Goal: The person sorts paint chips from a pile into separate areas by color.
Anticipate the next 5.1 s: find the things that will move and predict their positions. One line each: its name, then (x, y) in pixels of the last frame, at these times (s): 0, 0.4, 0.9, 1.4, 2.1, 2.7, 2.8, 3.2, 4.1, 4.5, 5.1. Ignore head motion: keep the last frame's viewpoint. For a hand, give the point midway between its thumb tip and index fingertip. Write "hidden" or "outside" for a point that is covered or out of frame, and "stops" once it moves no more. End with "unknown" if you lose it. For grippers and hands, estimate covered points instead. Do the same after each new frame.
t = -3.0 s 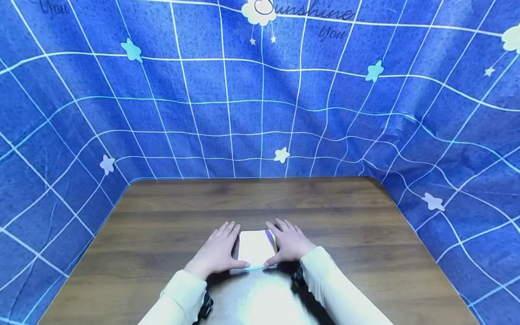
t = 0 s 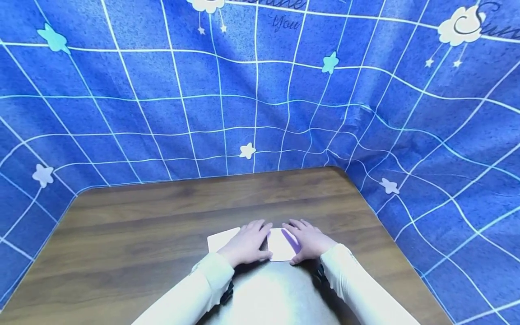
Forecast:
light purple paint chip: (225, 243) (225, 243) (225, 243) (221, 248) (222, 247) (245, 243) (252, 244) (272, 246) (282, 245) stops
left hand: (266, 238) (229, 238) (215, 246) (214, 250) (214, 247) (238, 242) (245, 243) (263, 245) (264, 242) (229, 240) (221, 246)
right hand: (281, 243) (251, 239) (224, 238) (224, 242) (222, 247) (244, 242) (251, 243) (269, 245) (275, 246) (243, 241) (227, 243)

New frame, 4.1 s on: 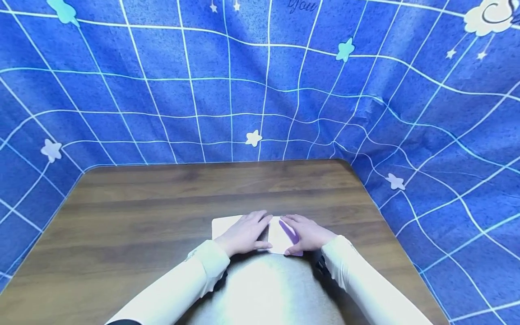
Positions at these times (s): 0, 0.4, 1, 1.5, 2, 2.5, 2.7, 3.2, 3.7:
yellow paint chip: (227, 230) (227, 230) (227, 230) (230, 234) (231, 234) (227, 234) (221, 236) (193, 250) (157, 271)
left hand: (266, 230) (232, 226) (224, 232) (226, 233) (226, 233) (222, 232) (217, 235) (192, 246) (157, 264)
right hand: (277, 235) (246, 228) (230, 229) (230, 233) (229, 234) (226, 232) (221, 235) (194, 248) (161, 267)

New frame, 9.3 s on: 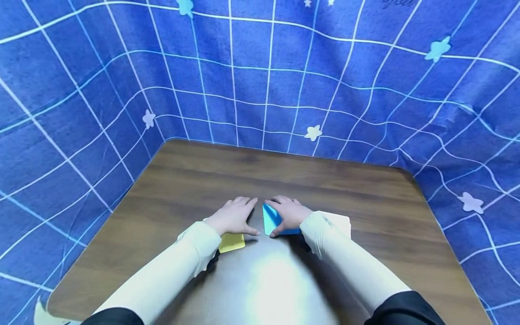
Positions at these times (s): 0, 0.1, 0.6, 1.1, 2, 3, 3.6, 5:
turquoise paint chip: (280, 219) (280, 219) (283, 220) (284, 222) (286, 221) (291, 251) (295, 259) (295, 259)
left hand: (253, 216) (261, 216) (269, 221) (275, 223) (278, 222) (275, 247) (272, 217) (275, 215)
right hand: (262, 218) (265, 219) (271, 219) (272, 220) (275, 219) (274, 243) (280, 215) (278, 215)

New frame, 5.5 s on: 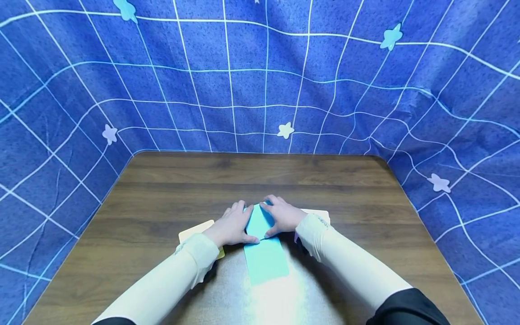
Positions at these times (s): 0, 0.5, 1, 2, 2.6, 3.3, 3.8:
turquoise paint chip: (262, 221) (261, 220) (263, 239) (261, 257) stops
left hand: (251, 223) (249, 221) (251, 239) (246, 224) (246, 221) (252, 225) (252, 226)
right hand: (256, 219) (257, 219) (260, 235) (258, 226) (256, 223) (255, 220) (256, 225)

